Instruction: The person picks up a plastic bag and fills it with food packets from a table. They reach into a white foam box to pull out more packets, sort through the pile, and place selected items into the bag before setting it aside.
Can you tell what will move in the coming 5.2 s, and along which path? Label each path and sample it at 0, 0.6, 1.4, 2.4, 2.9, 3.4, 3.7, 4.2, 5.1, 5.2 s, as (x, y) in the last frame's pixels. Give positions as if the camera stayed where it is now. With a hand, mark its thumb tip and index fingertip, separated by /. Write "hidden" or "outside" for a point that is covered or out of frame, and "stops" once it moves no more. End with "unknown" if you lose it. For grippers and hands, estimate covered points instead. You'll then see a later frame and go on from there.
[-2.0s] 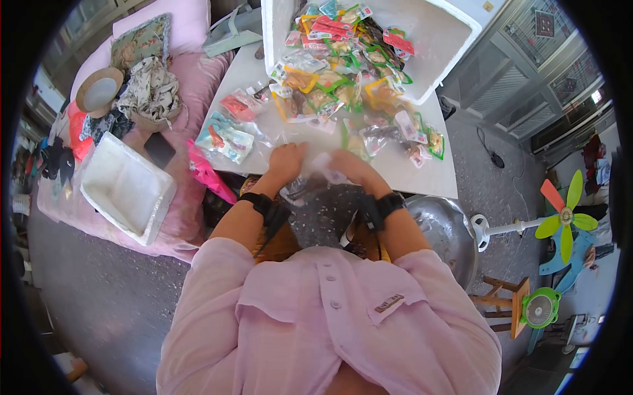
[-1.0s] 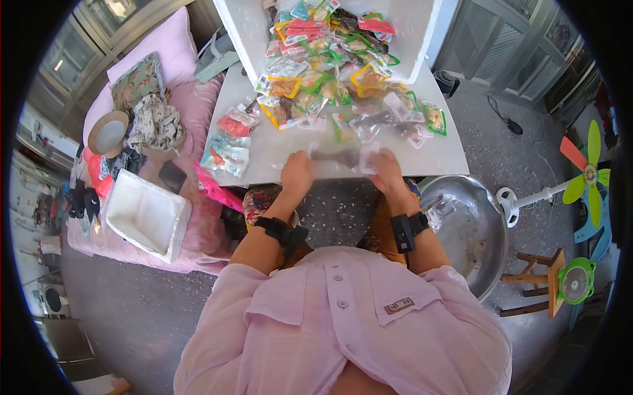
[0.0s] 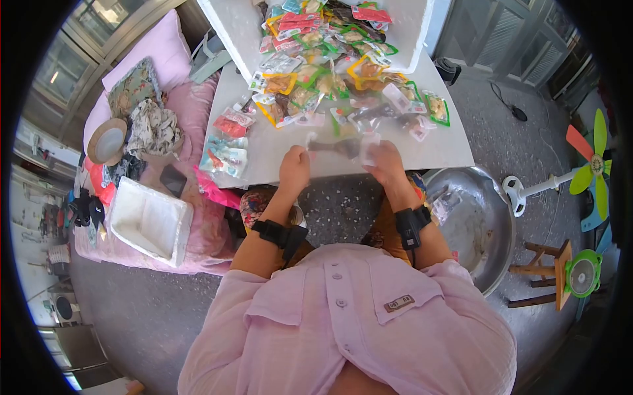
clear packet of dark meat: (341, 148) (340, 154) (326, 167) (288, 154) (284, 155) stops
clear packet of dark meat: (374, 114) (374, 114) (374, 114) (374, 114) (374, 114) (364, 111) (346, 142) (352, 180) (358, 166) (354, 164)
left hand: (305, 154)/(306, 155) (300, 156)/(301, 158) (299, 156)/(299, 158) (319, 163)/(319, 161) (324, 163)/(322, 164) (328, 161)/(323, 157) (331, 153)/(335, 148) (332, 184)/(330, 182) (324, 168)/(318, 168) (322, 167)/(315, 165)
right hand: (368, 146)/(368, 145) (368, 149)/(368, 146) (349, 163)/(350, 160) (321, 162)/(317, 164) (384, 126)/(385, 123) (372, 116)/(376, 115) (353, 153)/(349, 144) (380, 167)/(375, 162) (380, 163)/(374, 158) (376, 160)/(371, 155)

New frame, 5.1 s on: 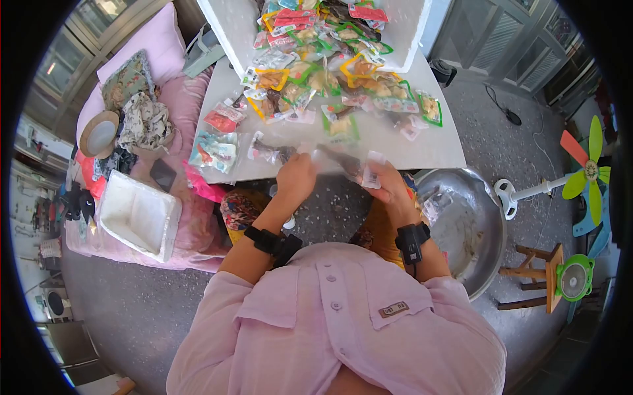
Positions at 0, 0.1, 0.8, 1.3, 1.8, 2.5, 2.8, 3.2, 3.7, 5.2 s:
clear packet of dark meat: (347, 164) (343, 161) (348, 156) (314, 148) (286, 139) (280, 133) stops
clear packet of dark meat: hidden hidden hidden hidden hidden hidden hidden hidden (350, 93) (342, 168)
left hand: (312, 164)/(306, 165) (311, 163)/(304, 162) (318, 169)/(308, 160) (309, 161)/(307, 159) (309, 166)/(308, 163) (332, 121)/(336, 113) (334, 112)/(333, 110) (333, 114)/(335, 110) (330, 94)/(332, 84) (316, 175)/(305, 161)
right hand: (369, 161)/(364, 156) (366, 158)/(360, 153) (370, 156)/(364, 150) (332, 148)/(328, 142) (314, 148)/(311, 148) (362, 154)/(359, 151) (367, 154)/(366, 150) (365, 157)/(365, 153) (380, 137)/(384, 132) (366, 170)/(363, 166)

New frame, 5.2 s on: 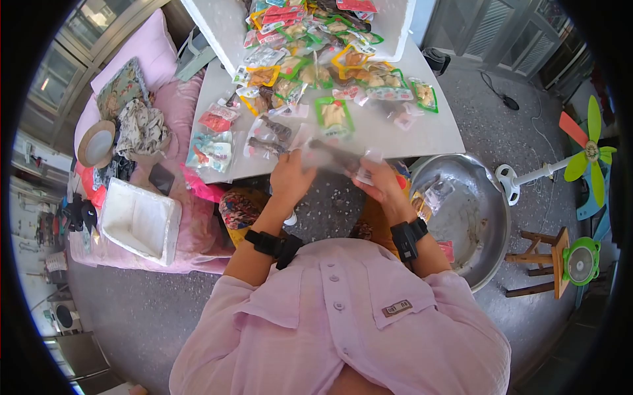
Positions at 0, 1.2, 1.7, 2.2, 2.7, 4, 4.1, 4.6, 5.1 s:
clear plastic zip bag: (272, 139) (270, 143) (268, 144) (268, 142) (271, 140) (330, 210) (350, 201) (469, 233) (462, 224)
clear packet of dark meat: (337, 159) (314, 152) (288, 150) (269, 141) hidden hidden hidden hidden hidden
left hand: (311, 168)/(300, 155) (306, 171)/(304, 170) (298, 169)/(298, 166) (294, 170)/(292, 167) (290, 170)/(292, 157) (353, 176)/(359, 175) (359, 172)/(363, 166) (336, 192)/(336, 189) (310, 209)/(311, 209)
right hand: (362, 159)/(359, 156) (338, 149)/(333, 145) (320, 149)/(319, 154) (294, 144)/(295, 146) (327, 146)/(327, 144) (375, 198)/(377, 190) (406, 196)/(408, 190) (479, 232)/(476, 236) (479, 218)/(478, 220)

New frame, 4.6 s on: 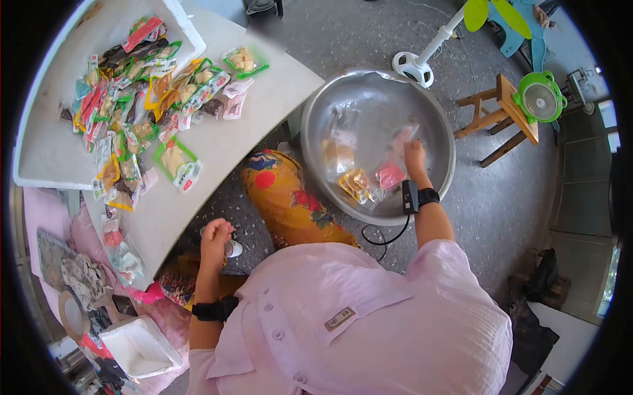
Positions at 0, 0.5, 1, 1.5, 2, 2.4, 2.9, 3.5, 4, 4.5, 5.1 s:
clear plastic zip bag: (402, 142) (390, 136) (380, 111) stops
clear plastic zip bag: hidden hidden hidden hidden hidden hidden (139, 352) (133, 317) (171, 268) (156, 239) (157, 240)
left hand: (223, 226)/(225, 221) (226, 247)/(228, 245) (229, 245)/(230, 243) (211, 248)/(212, 245) (144, 307)/(143, 306) (151, 344)/(149, 346) (141, 354)/(144, 353) (115, 326)/(114, 309) (144, 285)/(148, 283) (175, 224)/(172, 222) (174, 223)/(180, 222)
right hand: (405, 143)/(405, 148) (399, 125)/(399, 127) (418, 89)/(421, 89) (354, 93)/(354, 90) (254, 180)/(248, 175) (250, 181)/(244, 175) (245, 185)/(239, 181) (189, 235)/(189, 229) (184, 234)/(187, 235) (175, 221)/(173, 220) (173, 216)/(173, 218)

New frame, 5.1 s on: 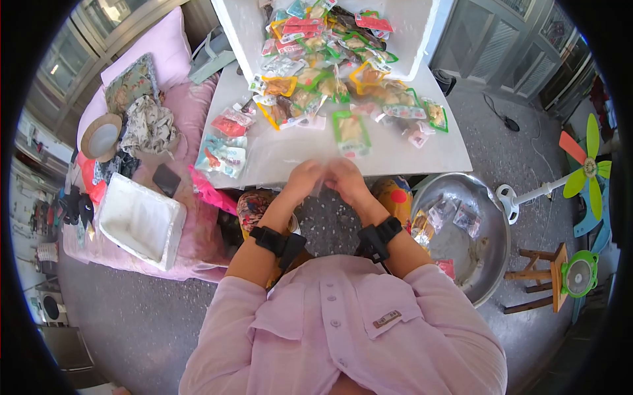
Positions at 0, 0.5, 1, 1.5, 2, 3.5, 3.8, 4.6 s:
clear plastic zip bag: (294, 165) (301, 158) (289, 131) (290, 147) (289, 146) (285, 150) (284, 150) (294, 149)
green-edged packet of pale food: (350, 132) (350, 132) (352, 127) (351, 132) (347, 138) (345, 145) (347, 148) (361, 157)
left hand: (321, 168)/(324, 172) (308, 164)/(310, 165) (296, 147)/(294, 147) (315, 160)/(313, 160) (315, 160)/(311, 160) (311, 158)/(308, 159) (311, 157)/(308, 159) (317, 159)/(314, 160)
right hand: (333, 163)/(328, 164) (333, 163)/(330, 165) (335, 150)/(344, 138) (349, 167)/(357, 147) (345, 186)/(351, 160) (351, 178)/(349, 172) (359, 174)/(359, 173) (380, 161)/(379, 157)

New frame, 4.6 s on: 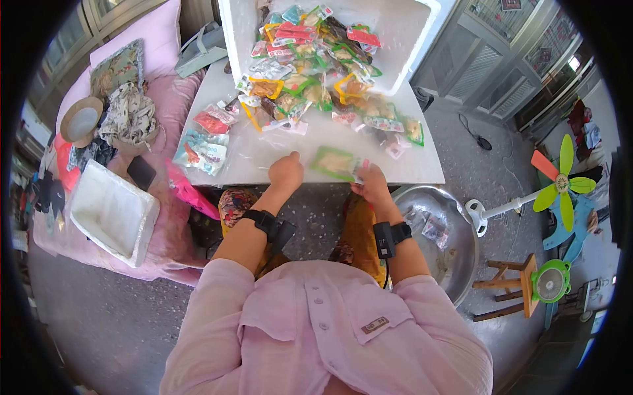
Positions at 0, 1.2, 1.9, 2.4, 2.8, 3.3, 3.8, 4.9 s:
clear plastic zip bag: (275, 151) (285, 160) (283, 147) stops
green-edged packet of pale food: (339, 164) (293, 164) (287, 149) (286, 148) stops
green-edged packet of pale food: hidden hidden (321, 96) (321, 96) (321, 96) (313, 91) (305, 87) (315, 150)
left hand: (297, 163)/(294, 163) (320, 164)/(315, 165) (311, 163)/(306, 166) (310, 166)/(307, 167) (310, 167)/(307, 167) (310, 169)/(307, 168) (309, 169)/(306, 169) (313, 158)/(305, 148)
right hand: (358, 169)/(358, 165) (325, 164)/(319, 168) (345, 149)/(343, 147) (379, 130)/(383, 124) (370, 127)/(370, 125) (295, 93)/(297, 93) (296, 87)/(296, 90) (345, 148)/(351, 139)

